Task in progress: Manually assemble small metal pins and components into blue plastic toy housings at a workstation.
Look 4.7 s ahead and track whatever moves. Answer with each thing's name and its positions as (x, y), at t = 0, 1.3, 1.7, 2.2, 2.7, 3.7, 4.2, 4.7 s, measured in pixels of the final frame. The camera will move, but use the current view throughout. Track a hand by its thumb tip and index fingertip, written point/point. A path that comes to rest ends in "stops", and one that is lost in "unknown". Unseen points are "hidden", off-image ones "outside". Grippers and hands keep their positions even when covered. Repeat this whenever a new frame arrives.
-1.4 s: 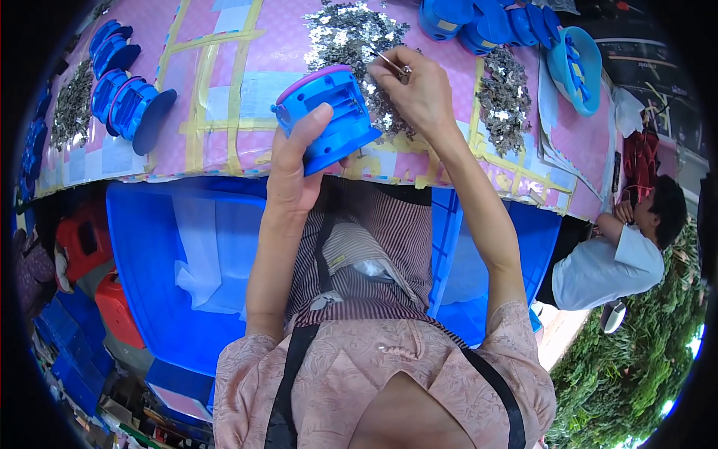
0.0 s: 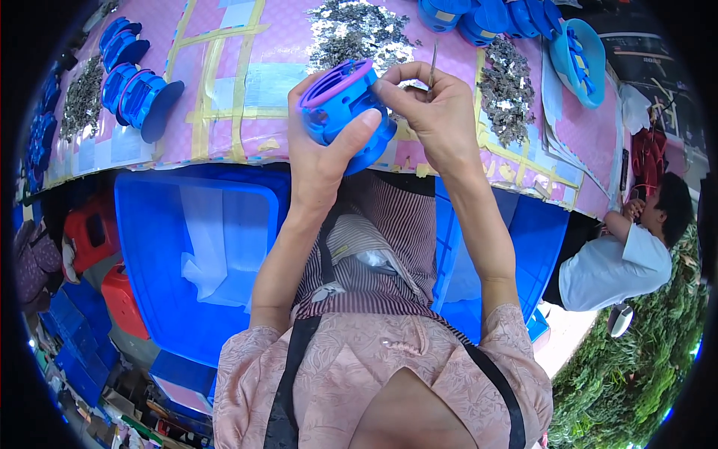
blue toy housing with pink rim: (346, 116) (147, 50) stops
blue toy housing with pink rim: hidden outside (224, 19) (332, 120) (374, 143) (372, 127) (360, 116) (346, 111)
thin metal screwdriver: (432, 70) outside outside (417, 88) hidden hidden hidden (473, 126)
left hand: (375, 116)/(334, 78) (142, 95)/(99, 107) (169, 88)/(224, 60) (312, 105)/(344, 95) (346, 99)/(383, 108) (353, 90)/(372, 102) (376, 100)/(339, 78) (293, 93)/(334, 84)
right hand: (376, 87)/(382, 80) outside outside (425, 104)/(371, 65) (437, 138)/(422, 105) (399, 157)/(413, 172) (408, 132)/(405, 120) (423, 134)/(414, 98)

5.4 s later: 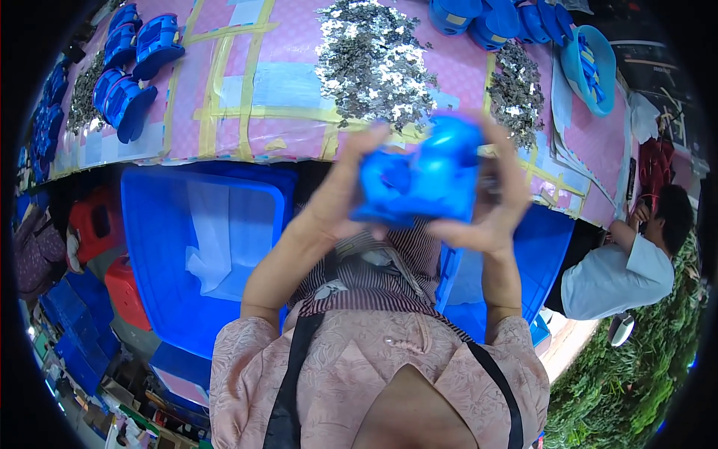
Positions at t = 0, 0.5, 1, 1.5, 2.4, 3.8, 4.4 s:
blue toy housing with pink rim: (417, 174) (368, 161) (341, 125) (345, 127) (350, 126) (377, 141) (381, 145)
thin metal screwdriver: (452, 108) (432, 93) (462, 82) (462, 109) (456, 103) (466, 140) (461, 167)
left hand: (364, 115)/(416, 147) (332, 136)/(388, 130) (341, 112)/(353, 97) (337, 112)/(353, 100) (354, 114)/(357, 96) (384, 128)/(386, 108) (396, 141)/(382, 108)
right hand: (438, 223)/(488, 109) (397, 90)/(410, 74) (404, 79)/(406, 75) (404, 91)/(396, 85) (397, 104)/(392, 86) (453, 120)/(457, 109) (426, 140)/(426, 124)

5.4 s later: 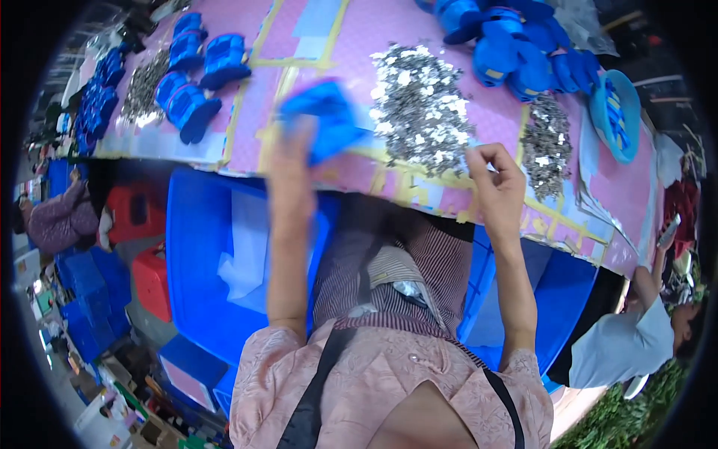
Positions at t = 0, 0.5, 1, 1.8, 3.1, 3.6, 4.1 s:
blue toy housing with pink rim: (321, 120) (227, 107) stops
blue toy housing with pink rim: (496, 58) (496, 32) (402, 161) (422, 186) (404, 178) (388, 160) (364, 148)
thin metal screwdriver: (485, 88) (478, 44) hidden hidden hidden hidden hidden
left hand: (306, 133)/(300, 119) (225, 113)/(215, 114) (355, 129)/(432, 140) (394, 155)/(440, 164) (409, 157)/(409, 146) (396, 141)/(374, 127) (371, 141)/(342, 116)
right hand: (469, 150)/(465, 155) (471, 45)/(505, 35) (441, 188)/(447, 136) (454, 198)/(456, 170) (428, 200)/(433, 216) (430, 181)/(429, 167) (412, 177)/(418, 177)

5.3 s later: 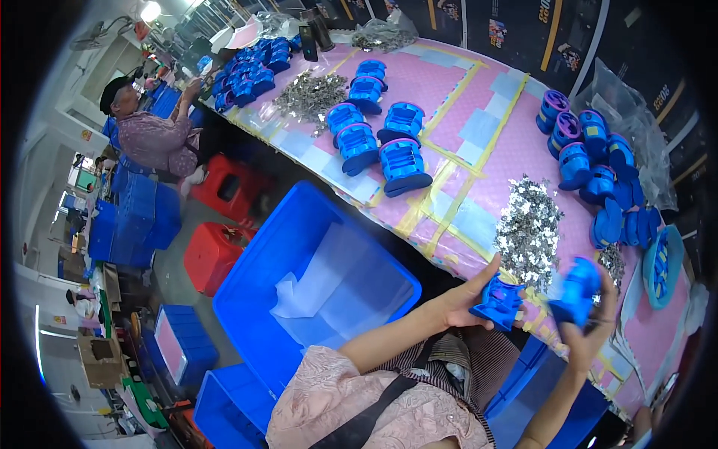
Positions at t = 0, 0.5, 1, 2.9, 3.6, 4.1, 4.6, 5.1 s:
blue toy housing with pink rim: (499, 301) (505, 287) (501, 256) (526, 282) (538, 294) stops
thin metal screwdriver: hidden hidden hidden (569, 277) (579, 287) (585, 293) (568, 290) (566, 319)
left hand: (493, 254)/(525, 287) (497, 262)/(527, 279) (485, 232)/(508, 240) (517, 267)/(517, 254) (533, 283)/(531, 272) (527, 272)/(531, 269) (528, 275)/(533, 273) (533, 284)/(533, 270)
right hand: (565, 313)/(597, 270) (538, 256)/(544, 251) (543, 247)/(546, 243) (536, 274)/(542, 270) (593, 274)/(597, 268) (569, 280)/(568, 277) (564, 289)/(567, 286) (544, 303)/(547, 294)

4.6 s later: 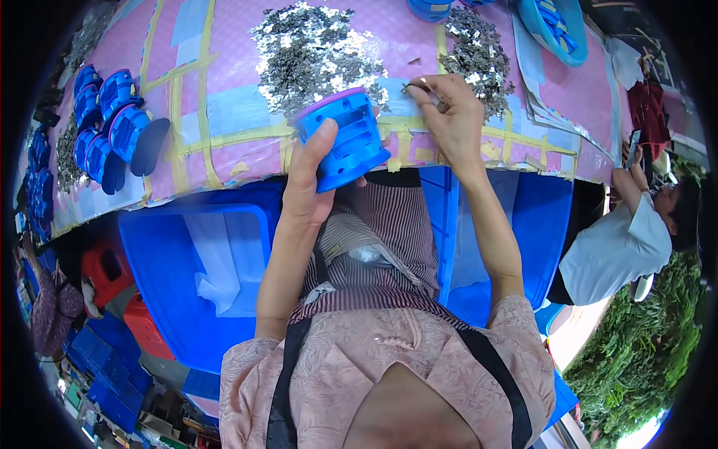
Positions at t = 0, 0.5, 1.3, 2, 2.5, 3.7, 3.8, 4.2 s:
blue toy housing with pink rim: (119, 92) (119, 92) (119, 92) (119, 92) (119, 92) (103, 81) (110, 67) (96, 59)
blue toy housing with pink rim: (138, 137) (138, 137) (138, 137) (138, 137) (138, 113) (99, 70) stops
blue toy housing with pink rim: (342, 139) (337, 143) (327, 160) (241, 69) (136, 63) (119, 21) stops
thin metal screwdriver: (429, 90) (444, 133) (428, 149) (337, 30) (163, 28) (186, 49) (185, 56) (188, 78)
left hand: (328, 118)/(354, 102) (340, 128)/(348, 100) (342, 148)/(337, 100) (204, 133)/(160, 140) (167, 105)/(117, 121) (113, 70)/(105, 72) (118, 61)/(110, 63) (112, 46)/(100, 45)
right hand: (421, 91)/(424, 85) (391, 131)/(389, 117) (379, 139)/(373, 124) (290, 53)/(305, 68) (142, 53)/(170, 50) (184, 62)/(200, 65) (186, 69)/(200, 71) (193, 85)/(215, 84)

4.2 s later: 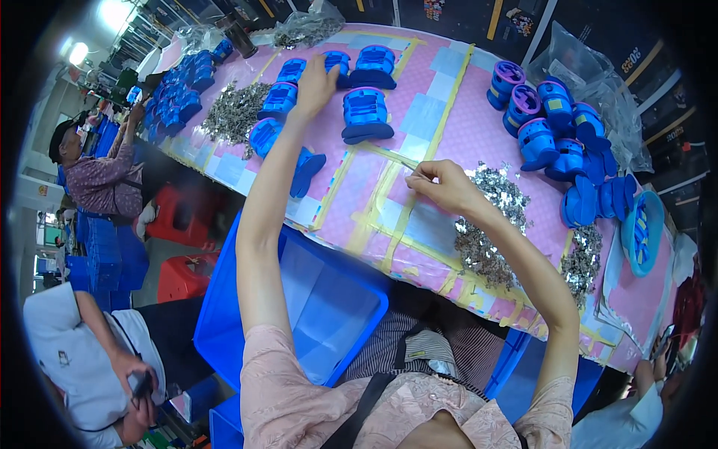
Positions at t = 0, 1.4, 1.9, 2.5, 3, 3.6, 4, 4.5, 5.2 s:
blue toy housing with pink rim: (522, 108) (531, 107) (497, 186) (492, 278) (492, 291) (499, 280) (485, 286) (479, 272) (480, 272)
thin metal screwdriver: (412, 168) hidden (575, 194) (545, 277) hidden hidden hidden (522, 307) (524, 311)
left hand: (353, 71)/(341, 56) (442, 104)/(434, 77) (441, 148)/(499, 173) (478, 244)/(505, 255) (484, 245)/(511, 264) (497, 260)/(503, 256) (491, 261)/(492, 264) (493, 260)/(472, 240) (485, 258)/(472, 239)
right hand: (416, 179)/(425, 188) (525, 110)/(528, 105) (532, 194)/(530, 183) (541, 284)/(532, 258) (532, 310)/(540, 288) (610, 244)/(601, 254) (495, 310)/(500, 320) (501, 294)/(503, 284) (509, 287)/(510, 277)

